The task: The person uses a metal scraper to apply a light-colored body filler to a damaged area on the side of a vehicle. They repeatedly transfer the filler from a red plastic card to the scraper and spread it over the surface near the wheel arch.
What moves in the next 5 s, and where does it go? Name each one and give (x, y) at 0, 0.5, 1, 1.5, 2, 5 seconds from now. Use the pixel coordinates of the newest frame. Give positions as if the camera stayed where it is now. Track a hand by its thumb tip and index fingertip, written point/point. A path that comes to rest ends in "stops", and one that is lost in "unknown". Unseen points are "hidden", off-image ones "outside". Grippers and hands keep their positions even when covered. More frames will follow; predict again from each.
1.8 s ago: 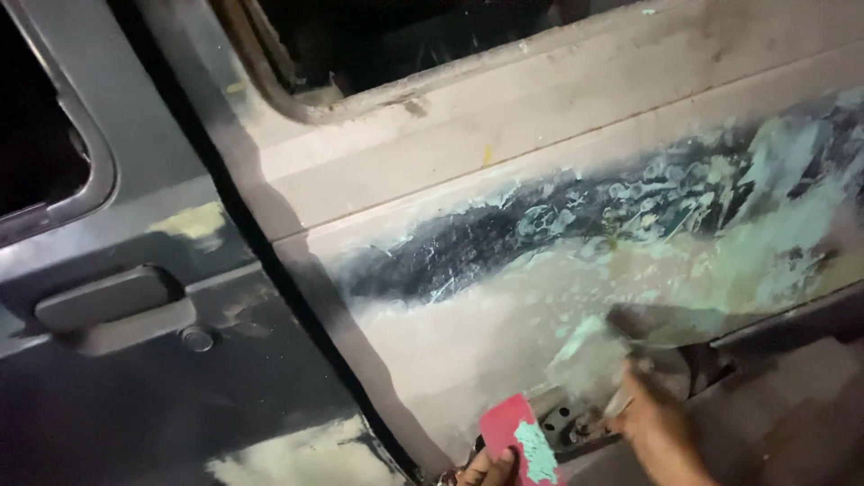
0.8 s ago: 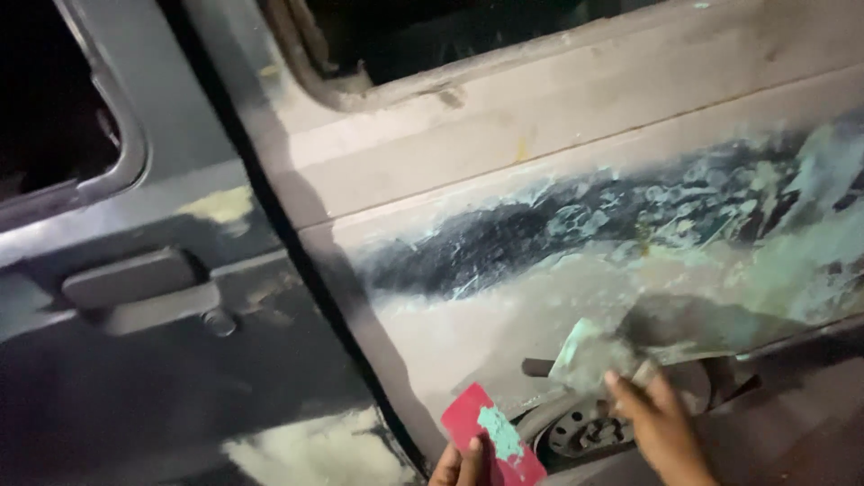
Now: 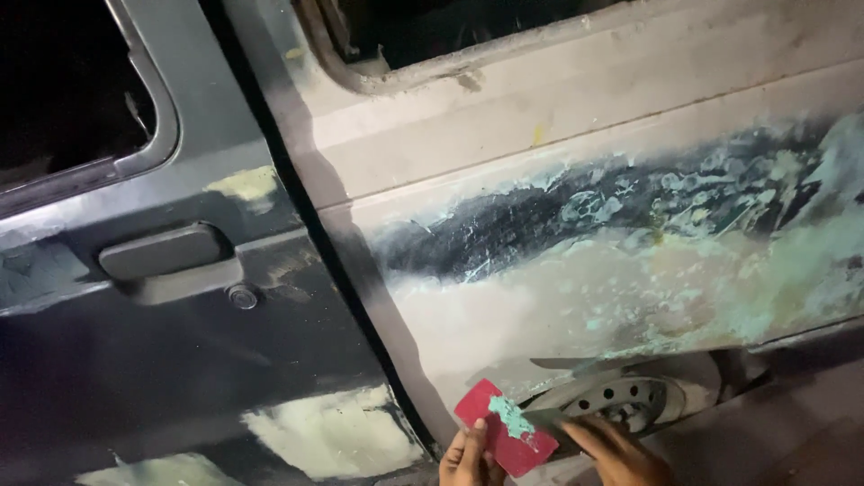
red plastic card: (506, 427) (501, 418) (522, 425) (526, 428) (521, 441) hidden
metal scraper: (564, 427) (564, 429) (574, 431) (580, 427) (538, 434) (512, 320)
left hand: (480, 416)/(491, 420) (490, 434)/(494, 405) (506, 438)/(518, 418) (517, 434)/(519, 416) (502, 426)/(509, 422) (503, 467)/(468, 452)
right hand: (610, 461)/(563, 422) (598, 476)/(592, 439) (593, 432)/(588, 437) (619, 436)/(597, 432) (607, 456)/(542, 435) (519, 367)/(499, 317)

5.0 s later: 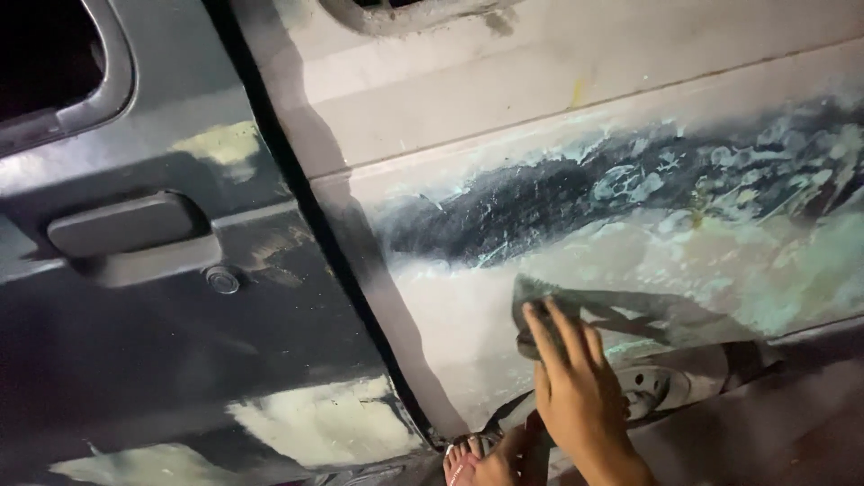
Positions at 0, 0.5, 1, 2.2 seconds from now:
red plastic card: hidden hidden (549, 435) (532, 429)
metal scraper: (540, 311) (647, 284) (694, 274) (585, 336)
right hand: (546, 363)/(527, 307) (661, 329)/(654, 299) (683, 301)/(693, 279) (623, 365)/(603, 329)

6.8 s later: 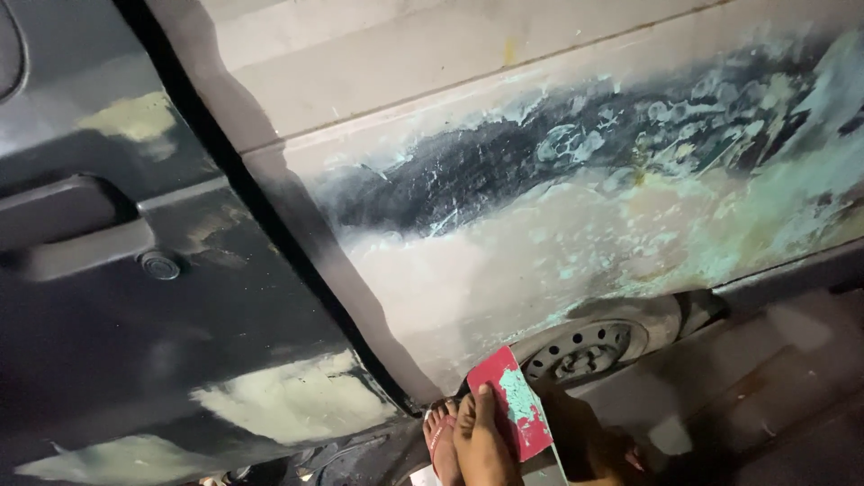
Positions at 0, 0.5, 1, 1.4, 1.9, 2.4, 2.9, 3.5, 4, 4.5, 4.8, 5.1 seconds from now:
red plastic card: (512, 404) (500, 399) (476, 389) (449, 376) (472, 372) (479, 383) (486, 385) (492, 390) (461, 384) (464, 384) stops
metal scraper: (553, 452) (532, 450) (515, 449) (580, 365) (584, 349) (575, 350) (551, 365) (533, 363) (476, 356) (481, 356) stops
left hand: (488, 387)/(501, 389) (470, 385)/(480, 405) (445, 381)/(449, 421) (415, 380)/(438, 395) (440, 373)/(459, 393) (462, 380)/(468, 380) (468, 380)/(477, 402) (463, 382)/(481, 373) (441, 385)/(458, 373) (445, 385)/(460, 375) stops

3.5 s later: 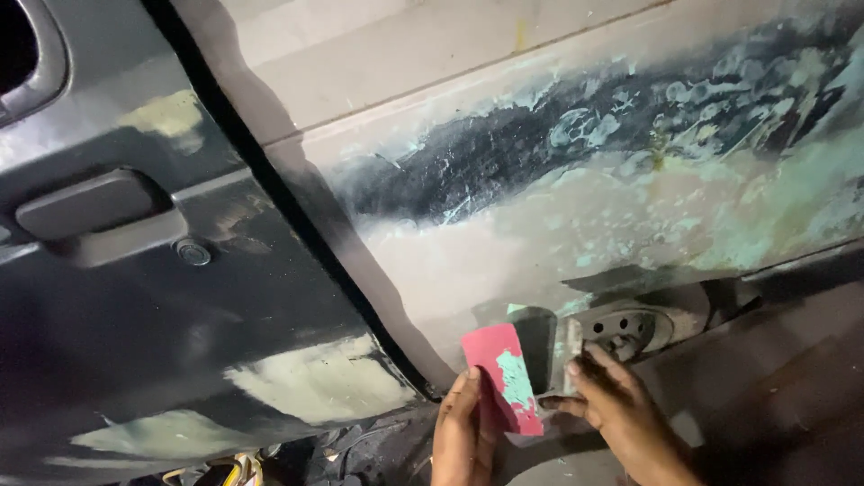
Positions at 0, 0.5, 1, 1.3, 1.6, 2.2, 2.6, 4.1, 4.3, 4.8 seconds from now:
red plastic card: (504, 379) (474, 373) (476, 373) (479, 373) (481, 374) (489, 376) (491, 377) stops
metal scraper: (545, 354) (489, 346) (494, 346) (496, 346) (499, 348) (510, 351) (514, 353) (515, 353) (517, 353) (523, 352)
left hand: (474, 371)/(493, 362) (454, 374)/(471, 363) (457, 374)/(473, 365) (460, 374)/(476, 365) (462, 374)/(478, 363) (466, 373)/(482, 365) (467, 374)/(484, 362) (469, 372)/(487, 366) stops
right hand: (571, 367)/(562, 354) (586, 368)/(553, 354) (571, 393)/(571, 362) (571, 392)/(563, 356) (579, 383)/(563, 350) (586, 373)/(570, 352) (615, 341)/(636, 375) (645, 336)/(627, 334) (636, 340)/(649, 368) (606, 367)/(609, 354)

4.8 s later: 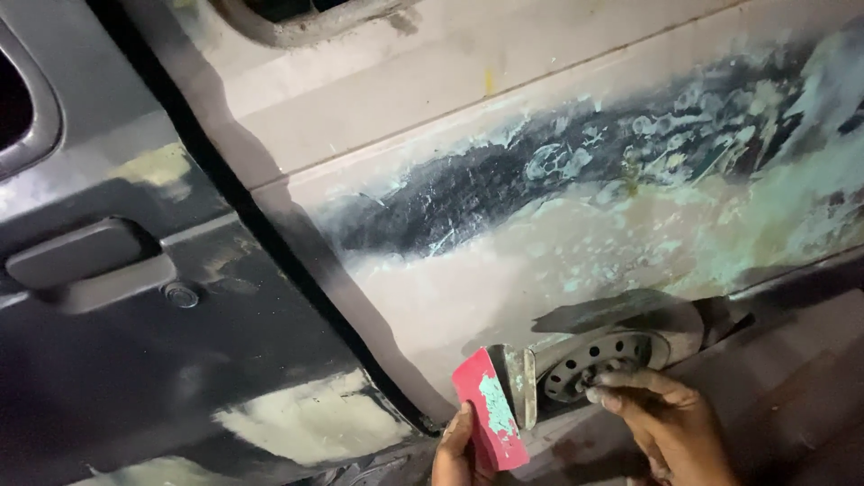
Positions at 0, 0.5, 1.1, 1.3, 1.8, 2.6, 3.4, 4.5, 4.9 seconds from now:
red plastic card: (491, 409) (492, 409) (493, 410) (489, 411) (503, 409) (479, 389) (517, 402) (502, 427) (503, 428)
metal scraper: (516, 383) (517, 384) (519, 385) (517, 387) (532, 389) (581, 381) (569, 396) (567, 401) (566, 403)
left hand: (465, 401)/(485, 395) (468, 404)/(483, 397) (466, 402)/(486, 403) (466, 405)/(481, 397) (472, 405)/(482, 423) (470, 401)/(475, 387) (501, 412)/(524, 395) (480, 411)/(491, 412) (485, 412)/(499, 406)
right hand: (598, 395)/(601, 382) (605, 399)/(592, 360) (641, 370)/(589, 343) (636, 372)/(588, 349) (647, 357)/(641, 445) (587, 395)/(592, 377) (592, 400)/(579, 393) (581, 408)/(577, 386) (594, 416)/(574, 409)

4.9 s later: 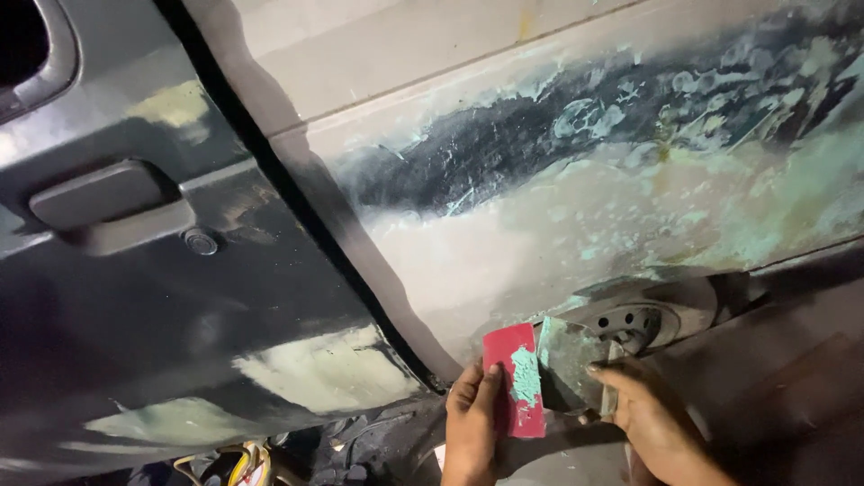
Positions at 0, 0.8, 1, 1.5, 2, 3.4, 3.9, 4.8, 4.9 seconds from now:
red plastic card: (514, 381) (494, 357) (485, 353) (535, 378) (528, 383) (528, 369) (546, 361) (560, 384) (562, 382)
metal scraper: (576, 363) (582, 358) (579, 363) (576, 365) (602, 334) (605, 340) (526, 209) (500, 289) (496, 261)
left hand: (498, 366)/(511, 361) (491, 362)/(480, 349) (484, 360)/(481, 356) (513, 401)/(524, 377) (519, 377)/(527, 368) (515, 368)/(511, 357) (532, 356)/(530, 345) (546, 381)/(550, 373) (548, 377)/(547, 372)
right hand: (603, 377)/(584, 370) (595, 362)/(599, 338) (613, 397)/(587, 368) (585, 362)/(589, 364) (619, 348)/(622, 333) (623, 343)/(621, 338) (576, 224)/(520, 199) (555, 309)/(494, 279) (545, 289)/(490, 249)

